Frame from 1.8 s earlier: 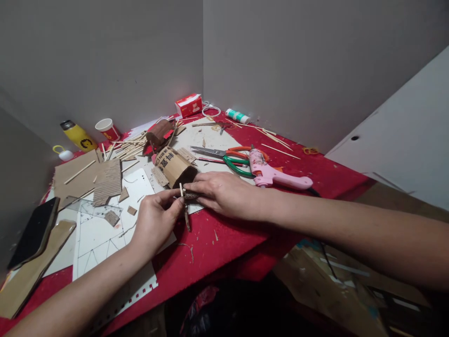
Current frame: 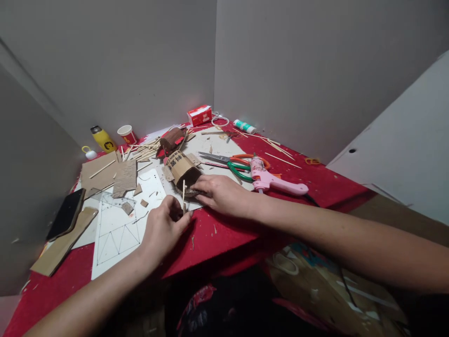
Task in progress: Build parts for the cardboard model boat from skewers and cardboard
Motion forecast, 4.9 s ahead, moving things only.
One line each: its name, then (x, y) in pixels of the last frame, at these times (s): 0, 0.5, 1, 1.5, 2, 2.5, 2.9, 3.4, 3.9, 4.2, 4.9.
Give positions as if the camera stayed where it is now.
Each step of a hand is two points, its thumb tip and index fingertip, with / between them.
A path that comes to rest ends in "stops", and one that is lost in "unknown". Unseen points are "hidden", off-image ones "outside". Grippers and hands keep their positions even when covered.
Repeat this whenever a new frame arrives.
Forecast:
short wooden skewer: (184, 192) (187, 193) (188, 190) (191, 191) (191, 192) (192, 190) (191, 190) (191, 191) (192, 189) stops
small rounded cardboard piece: (185, 210) (184, 216) (185, 214) (186, 215) (187, 215) (202, 217) (214, 205) hidden hidden hidden hidden
left hand: (189, 212)/(180, 216) (183, 202)/(185, 211) (189, 199)/(188, 209) (192, 200)/(192, 210) (191, 201)/(190, 211) (191, 201)/(190, 210) (192, 202)/(192, 210) (192, 201)/(192, 207) (191, 197)/(189, 195) (192, 196)/(191, 190) (192, 194)/(196, 189)
right hand: (196, 196)/(189, 195) (201, 211)/(202, 215) (191, 210)/(194, 218) (195, 210)/(195, 218) (197, 213)/(196, 219) (215, 220)/(217, 232) (216, 190)/(216, 193) (200, 192)/(187, 182) (200, 191)/(193, 184) (201, 191)/(197, 183) (198, 191)/(196, 191)

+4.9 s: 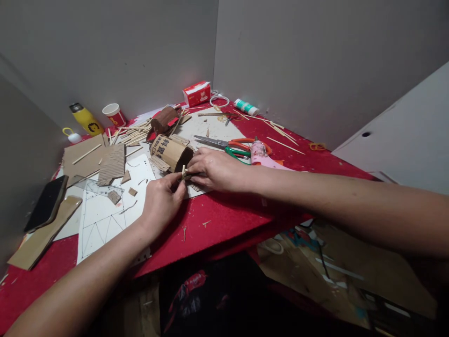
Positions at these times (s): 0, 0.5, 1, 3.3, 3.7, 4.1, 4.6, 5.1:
cardboard model boat with printed canopy: (171, 155) (171, 154) (169, 157) (164, 169) stops
short wooden skewer: (184, 173) (185, 172) (182, 175) (179, 187) (179, 187) (179, 187) (180, 184) (181, 181)
triangular cardboard piece: hidden hidden hidden (194, 171) (195, 176) (208, 188) (207, 197) (207, 206)
right hand: (191, 178)/(189, 179) (191, 179)/(189, 180) (194, 177)/(186, 173) (207, 190)/(213, 189) (205, 194)/(207, 193) (220, 190)/(224, 195) (196, 183)/(185, 172) (194, 185)/(186, 185)

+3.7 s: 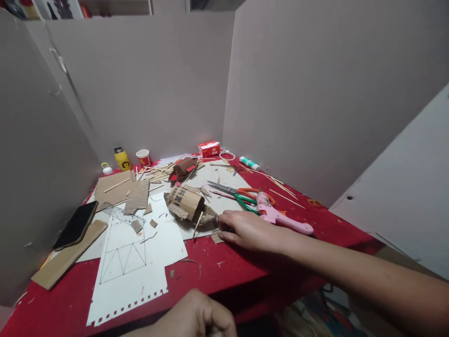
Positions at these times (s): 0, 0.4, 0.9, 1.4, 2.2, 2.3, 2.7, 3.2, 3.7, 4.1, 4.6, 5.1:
triangular cardboard piece: (213, 215) (225, 227) (224, 236) (223, 246) stops
left hand: outside (208, 264)/(204, 269) (197, 235)/(197, 228) (199, 231)/(200, 222) (200, 232)/(202, 228) (200, 232)/(202, 228) (200, 231)/(203, 227) (201, 230)/(203, 230) (201, 229)/(204, 231) (203, 233)/(203, 230) (199, 235)/(195, 222) (202, 266)/(202, 275)
right hand: (221, 234)/(223, 233) (236, 231)/(239, 236) (215, 222)/(205, 210) (212, 224)/(204, 222) (210, 225)/(206, 226) (211, 225)/(206, 226) (211, 217)/(202, 211) (209, 219)/(205, 225) (211, 219)/(208, 226) (208, 216)/(198, 218) (236, 208)/(227, 207) (269, 299)/(307, 311)

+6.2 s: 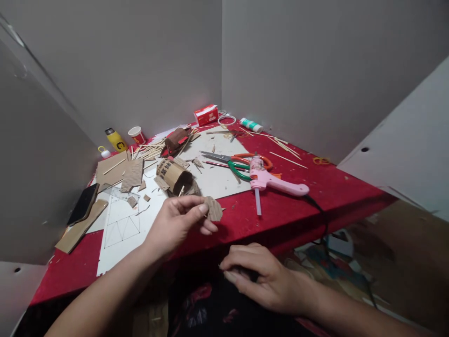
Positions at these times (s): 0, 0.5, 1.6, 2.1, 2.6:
small rounded cardboard piece: (213, 210) (203, 242) (184, 233) (185, 234) (183, 239)
left hand: (212, 206)/(216, 209) (203, 245)/(198, 255) (179, 231)/(188, 228) (175, 238)/(177, 227) (181, 241)/(182, 232)
right hand: (229, 273)/(223, 275) (205, 246)/(207, 249) (186, 230)/(189, 223) (194, 236)/(187, 234) (203, 235)/(187, 228)

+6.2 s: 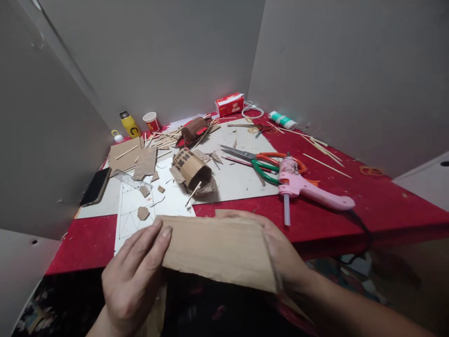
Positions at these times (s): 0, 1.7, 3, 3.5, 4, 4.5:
long cardboard strip: (216, 251) (201, 263) (155, 249) (169, 236) (120, 180) (130, 124)
right hand: (236, 222)/(222, 228) (203, 250)/(206, 274) (164, 247)/(171, 265) (191, 237)/(195, 254) (294, 168)/(290, 172) (241, 154)/(250, 164)

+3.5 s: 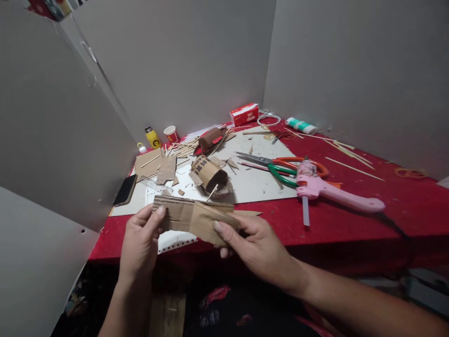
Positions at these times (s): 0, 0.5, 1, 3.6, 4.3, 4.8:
long cardboard strip: (195, 219) (153, 179) (162, 135) (194, 138) stops
dark brown and red model boat: (210, 140) (210, 140) (210, 140) (209, 136) (214, 129) (214, 129)
left hand: (168, 205)/(170, 201) (144, 205)/(137, 208) (159, 157)/(153, 148) (195, 147)/(193, 144) stops
right hand: (213, 222)/(216, 240) (308, 166)/(307, 171) (257, 156)/(267, 166) (216, 142)/(206, 133) unknown

